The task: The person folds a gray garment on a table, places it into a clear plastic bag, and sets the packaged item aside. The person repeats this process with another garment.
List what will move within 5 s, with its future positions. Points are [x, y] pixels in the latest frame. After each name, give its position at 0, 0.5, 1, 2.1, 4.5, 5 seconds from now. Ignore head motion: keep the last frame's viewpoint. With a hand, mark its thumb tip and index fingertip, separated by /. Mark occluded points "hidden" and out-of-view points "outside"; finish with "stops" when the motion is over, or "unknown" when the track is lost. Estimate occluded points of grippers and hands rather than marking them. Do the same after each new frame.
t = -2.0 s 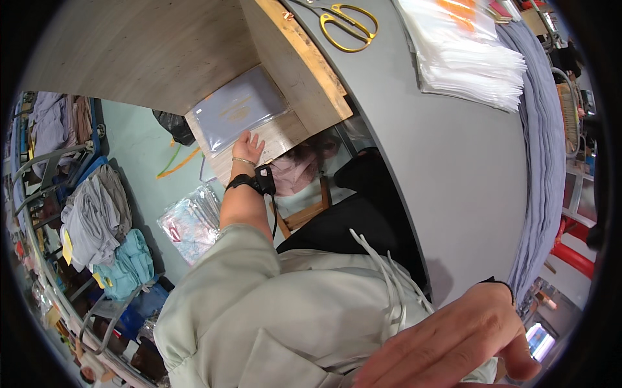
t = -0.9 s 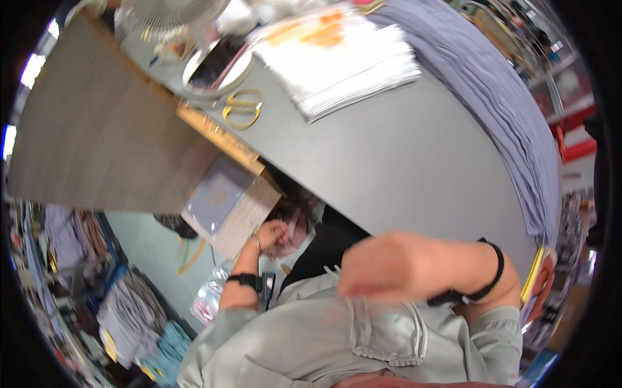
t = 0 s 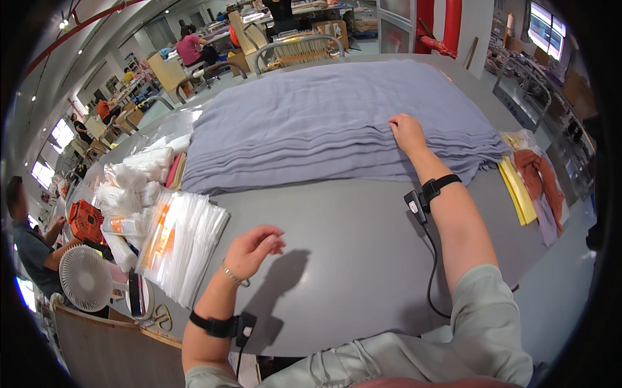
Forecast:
gray-lavender garment: [335, 97] [328, 93] [337, 127] [291, 215] hidden hidden
left hand: [273, 237]/[281, 233] [285, 122]/[294, 125] [273, 156]/[288, 144] [201, 266]/[205, 259] unknown
right hand: [390, 124]/[390, 120] [402, 99]/[400, 88] [458, 185]/[463, 186] [346, 139]/[351, 137] unknown

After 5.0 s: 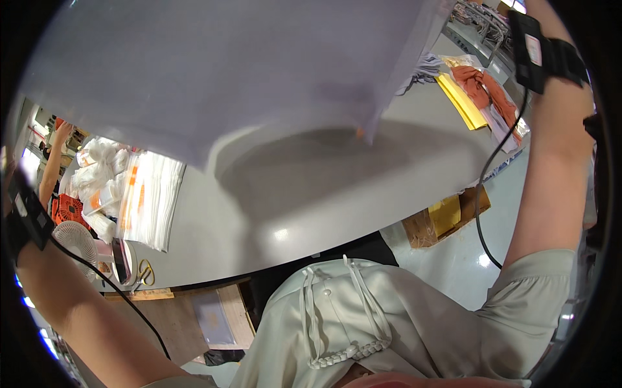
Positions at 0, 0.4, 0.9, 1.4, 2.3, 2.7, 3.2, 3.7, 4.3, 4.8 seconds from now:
gray-lavender garment: hidden hidden [314, 184] [303, 181] [319, 205] [304, 180] [301, 185] [314, 189] [291, 196] [297, 198]

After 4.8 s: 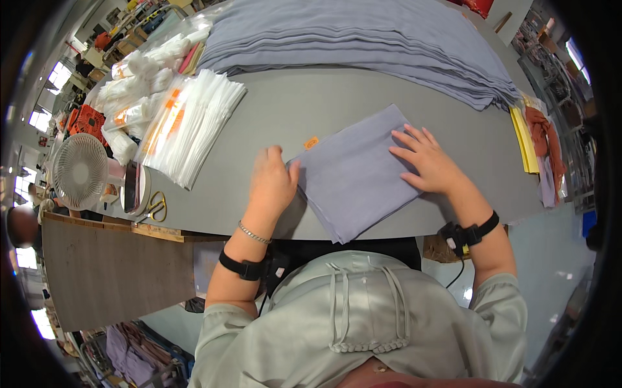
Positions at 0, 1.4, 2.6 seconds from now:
gray-lavender garment: [358, 175] [376, 174] [381, 162]
left hand: [299, 169]/[288, 152] [336, 210]/[332, 176] [362, 211]/[367, 169]
right hand: [398, 180]/[390, 147] [380, 163]/[377, 130] [395, 123]/[393, 101]

